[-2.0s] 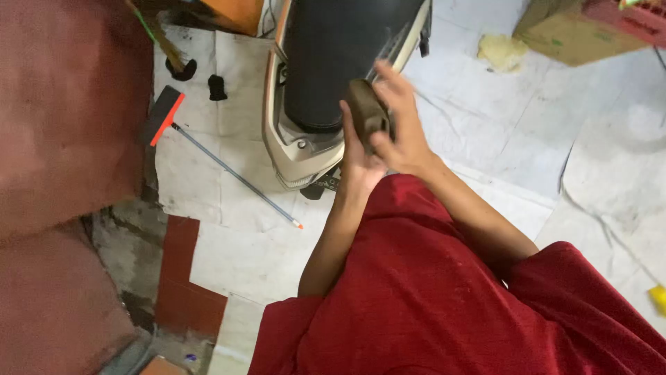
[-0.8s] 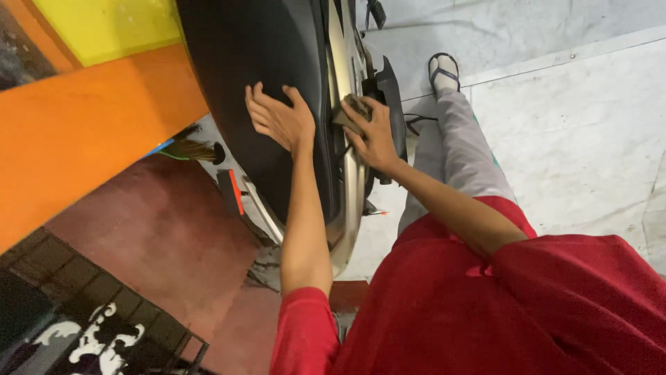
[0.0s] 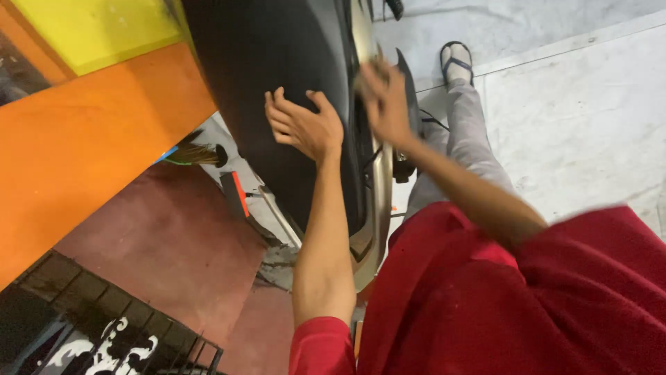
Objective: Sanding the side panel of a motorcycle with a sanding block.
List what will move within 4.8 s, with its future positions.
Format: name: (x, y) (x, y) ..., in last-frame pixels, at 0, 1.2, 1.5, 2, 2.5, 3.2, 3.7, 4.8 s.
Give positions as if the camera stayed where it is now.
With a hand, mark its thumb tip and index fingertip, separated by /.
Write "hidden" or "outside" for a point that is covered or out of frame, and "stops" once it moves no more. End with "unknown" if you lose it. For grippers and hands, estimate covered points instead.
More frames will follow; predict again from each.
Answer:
olive-brown sanding pad: (373, 77) (376, 146) (366, 75) (375, 158) (367, 81) (368, 41) (383, 46) (384, 91)
left hand: (307, 95)/(278, 91) (324, 98)/(309, 64) (326, 98)/(308, 64) (326, 97)/(308, 62) (328, 97)/(312, 63) (329, 97)/(310, 62) (329, 95)/(310, 59) (332, 92)/(311, 55)
right hand: (370, 93)/(363, 66) (380, 163)/(374, 143) (364, 95)/(360, 73) (375, 170)/(370, 157) (372, 108)/(364, 95) (365, 56)/(367, 32) (373, 53)/(375, 40) (378, 103)/(380, 79)

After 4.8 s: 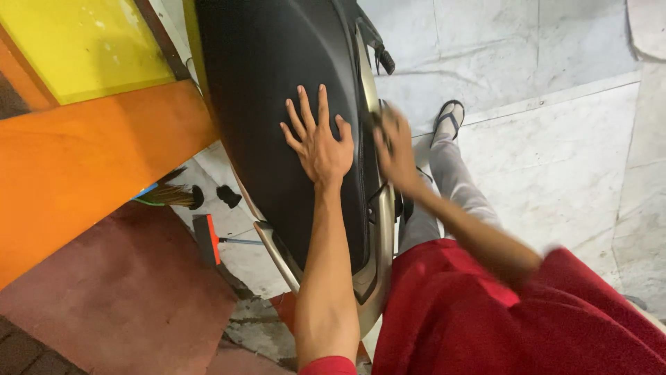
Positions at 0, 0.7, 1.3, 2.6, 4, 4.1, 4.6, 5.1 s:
olive-brown sanding pad: (383, 123) (379, 129) (367, 64) (372, 111) (392, 141) (397, 164) (397, 132) (386, 76)
right hand: (377, 134)/(379, 112) (374, 145)/(374, 122) (364, 75)/(367, 56) (367, 125)/(370, 106) (387, 149)/(393, 139) (390, 170)/(395, 154) (391, 137)/(392, 124) (377, 83)/(385, 85)

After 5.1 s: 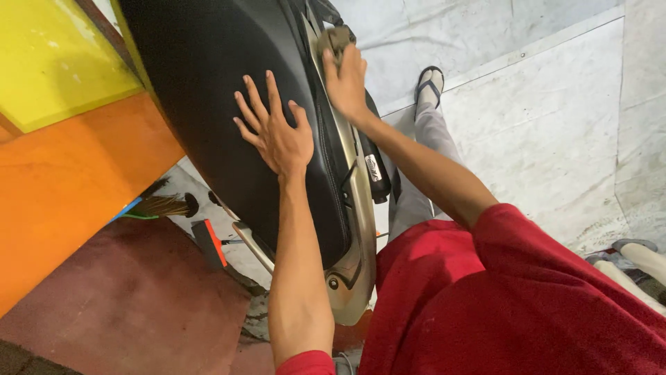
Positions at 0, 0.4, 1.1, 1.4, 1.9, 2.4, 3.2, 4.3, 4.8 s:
olive-brown sanding pad: (335, 44) (357, 122) (360, 126) (329, 31) (362, 123) (360, 122) (371, 217) (360, 248) (359, 142)
left hand: (290, 105)/(267, 71) (290, 102)/(266, 70) (289, 103)/(266, 71) (287, 105)/(265, 73) (285, 104)/(263, 72) (282, 105)/(261, 73) (268, 89)/(238, 76) (286, 135)/(264, 114) (290, 134)/(269, 110)
right hand: (327, 53)/(338, 54) (345, 133)/(356, 120) (348, 139)/(355, 122) (323, 36)/(325, 35) (355, 134)/(358, 125) (355, 135)/(363, 123) (365, 231)/(362, 224) (356, 262)/(372, 242) (417, 108)/(419, 107)

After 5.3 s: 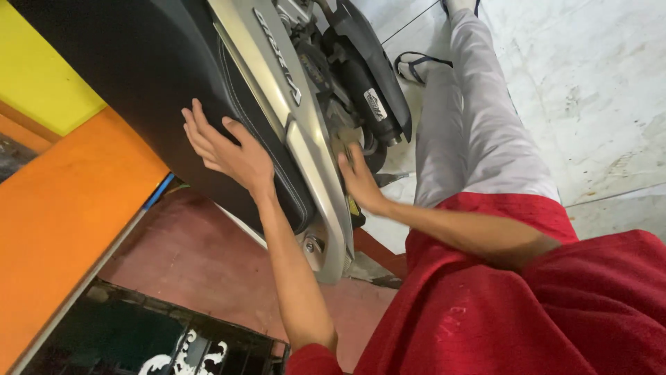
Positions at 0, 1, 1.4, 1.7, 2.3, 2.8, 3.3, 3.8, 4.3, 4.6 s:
olive-brown sanding pad: (343, 79) (336, 53) (334, 71) (323, 53) outside outside outside outside outside outside
left hand: (256, 116)/(227, 100) (258, 91)/(229, 81) outside outside outside outside outside outside outside outside

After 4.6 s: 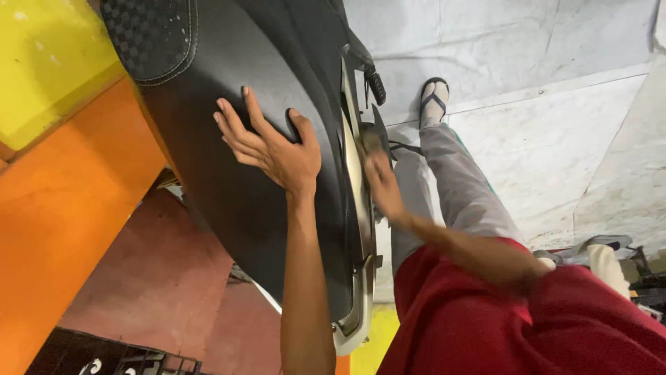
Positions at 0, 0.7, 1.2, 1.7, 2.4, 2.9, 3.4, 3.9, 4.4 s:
olive-brown sanding pad: (371, 148) (369, 146) (350, 107) (346, 104) (344, 137) (344, 192) (347, 141) (337, 145) (339, 208)
left hand: (290, 110)/(245, 89) (291, 110)/(247, 90) (297, 114)/(253, 93) (292, 111)/(245, 92) (282, 107)/(235, 97) (283, 167)/(237, 153) (296, 165)/(245, 147) (293, 146)/(237, 135) (289, 146)/(234, 136)
right hand: (369, 158)/(364, 153) (368, 158)/(368, 156) (346, 123)/(347, 107) (349, 126)/(355, 109) (346, 161)/(351, 129) (345, 205)/(347, 179) (341, 155)/(342, 133) (341, 161)/(332, 136) (346, 228)/(339, 206)

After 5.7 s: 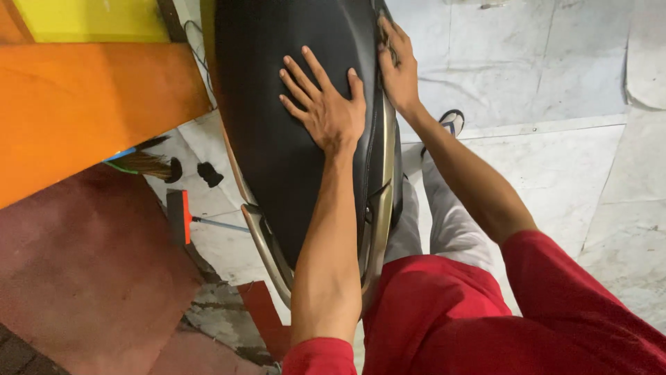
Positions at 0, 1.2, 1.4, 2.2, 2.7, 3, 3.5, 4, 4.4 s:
olive-brown sanding pad: (383, 36) (390, 139) (387, 68) (393, 98) (398, 133) (395, 119) (395, 125) (394, 45) (397, 142)
right hand: (384, 51)/(382, 22) (386, 164)/(391, 131) (385, 91)/(388, 61) (388, 122)/(394, 87) (388, 154)/(396, 120) (388, 142)/(393, 110) (390, 146)/(393, 113) (388, 71)/(390, 38) (393, 161)/(397, 125)

